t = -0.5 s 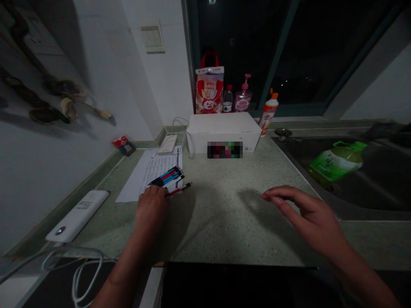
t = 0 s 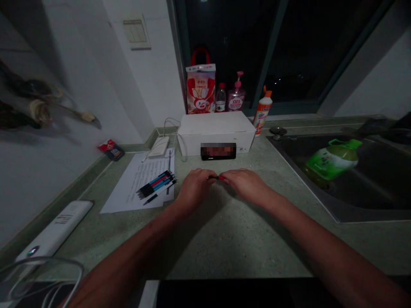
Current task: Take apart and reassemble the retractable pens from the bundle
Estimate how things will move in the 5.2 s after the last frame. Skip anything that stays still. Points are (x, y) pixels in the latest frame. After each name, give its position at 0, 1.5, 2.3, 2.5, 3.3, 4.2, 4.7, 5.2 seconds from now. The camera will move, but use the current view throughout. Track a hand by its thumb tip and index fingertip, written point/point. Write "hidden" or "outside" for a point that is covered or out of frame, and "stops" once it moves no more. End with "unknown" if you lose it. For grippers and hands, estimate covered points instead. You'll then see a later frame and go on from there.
black pen grip section: (213, 177) (214, 185) (214, 184) (213, 184) (213, 187) (202, 184) (204, 184) (210, 189)
thin pen ink refill: hidden hidden hidden hidden hidden (213, 178) (215, 179) (219, 185)
left hand: (214, 180)/(216, 180) (212, 184)/(215, 186) (211, 184)/(215, 183) (211, 183)/(215, 184) (214, 186)/(217, 183) (205, 181)/(208, 183) (207, 182)/(210, 184) (214, 188)/(218, 185)

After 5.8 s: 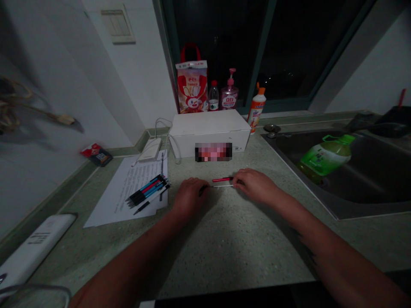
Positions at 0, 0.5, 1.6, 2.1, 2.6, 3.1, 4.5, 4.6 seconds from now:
black pen grip section: (203, 189) (204, 189) (208, 186) (215, 187) (215, 188) (215, 187) (219, 201) (219, 192)
right hand: (236, 185)/(234, 188) (233, 191)/(232, 190) (220, 185)/(219, 190) (218, 188)/(217, 189) (216, 189)/(215, 190) (217, 189)/(213, 189) (221, 202)/(220, 200) (221, 196)/(220, 193)

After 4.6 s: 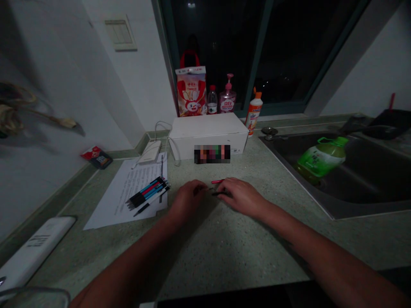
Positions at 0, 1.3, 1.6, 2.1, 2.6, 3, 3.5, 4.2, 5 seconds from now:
black pen grip section: (218, 193) (220, 190) (221, 189) (219, 189) (217, 188) (219, 187) (219, 190) (221, 203) (221, 203)
right hand: (220, 197)/(219, 195) (218, 192)/(214, 191) (217, 192)/(216, 188) (217, 193)/(215, 187) (218, 191)/(216, 189) (217, 192)/(214, 187) (217, 193)/(216, 190) (229, 193)/(228, 195) (224, 192)/(224, 194)

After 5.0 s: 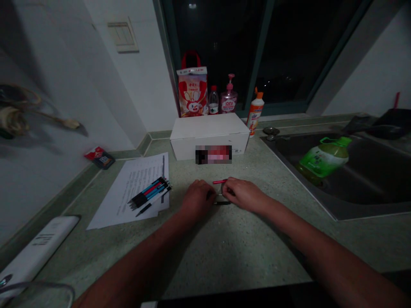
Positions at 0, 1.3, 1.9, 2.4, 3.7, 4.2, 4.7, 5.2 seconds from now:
red retractable pen (barrel): (219, 182) (223, 187) (224, 190) (225, 189) (231, 173) (221, 181) (226, 176) (226, 178)
black pen grip section: (222, 203) (222, 203) (222, 203) (222, 203) (222, 203) (222, 203) (224, 203) (203, 178)
thin pen ink refill: (219, 195) (219, 195) (219, 195) (219, 195) (219, 180) (214, 185) (218, 175) (217, 178)
left hand: (213, 194)/(214, 194) (214, 191)/(215, 191) (211, 189)/(214, 191) (211, 189)/(213, 192) (204, 183)/(207, 186) (207, 186)/(209, 187) (223, 205)/(223, 201) (201, 180)/(205, 178)
right hand: (226, 192)/(225, 194) (230, 186)/(228, 187) (227, 189)/(224, 191) (229, 189)/(228, 190) (232, 175)/(225, 173) (225, 186)/(214, 184) (233, 179)/(220, 175) (234, 181)/(220, 178)

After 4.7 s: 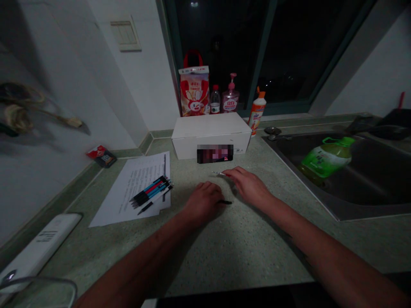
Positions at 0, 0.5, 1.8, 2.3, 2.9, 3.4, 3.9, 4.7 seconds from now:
red retractable pen (barrel): (227, 175) (228, 177) (222, 183) (223, 183) (222, 184) (222, 184) (222, 186) (225, 180)
black pen grip section: (225, 202) (204, 177) (211, 184) (212, 184) (212, 185) (212, 184) (213, 186) (217, 191)
left hand: (224, 204)/(224, 200) (202, 179)/(206, 177) (209, 186)/(210, 184) (209, 185)/(210, 183) (209, 185)/(209, 183) (209, 185)/(210, 185) (210, 185)/(211, 187) (216, 195)/(216, 195)
right hand: (234, 179)/(222, 174) (235, 180)/(221, 177) (222, 186)/(218, 187) (222, 185)/(219, 186) (222, 186)/(218, 187) (222, 186)/(218, 187) (222, 187)/(218, 188) (227, 173)/(223, 163)

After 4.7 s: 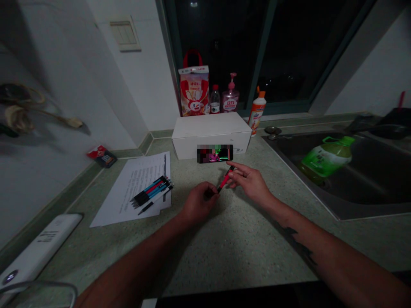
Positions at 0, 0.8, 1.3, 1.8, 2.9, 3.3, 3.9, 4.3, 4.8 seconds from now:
red retractable pen (barrel): (225, 180) (239, 164) (245, 167) (244, 169) stops
black pen grip section: (217, 191) (240, 181) hidden hidden hidden hidden (250, 180) stops
white retractable pen with black grip: (156, 200) (156, 200) (156, 200) hidden hidden (205, 183) (212, 185) (217, 186) (217, 189)
left hand: (216, 195)/(216, 195) (214, 191)/(216, 187) (211, 191)/(214, 187) (173, 180)/(172, 182) (167, 187)/(168, 189) (201, 187)/(205, 185) (214, 193)/(219, 187) (208, 188)/(210, 187) (209, 189)/(213, 189)
right hand: (227, 173)/(224, 163) (235, 169)/(232, 166) (244, 170)/(246, 164) (245, 173)/(246, 166) (245, 174)/(247, 167) (223, 186)/(220, 181) (222, 189)/(217, 186) (223, 187)/(218, 188) (221, 189)/(217, 194)

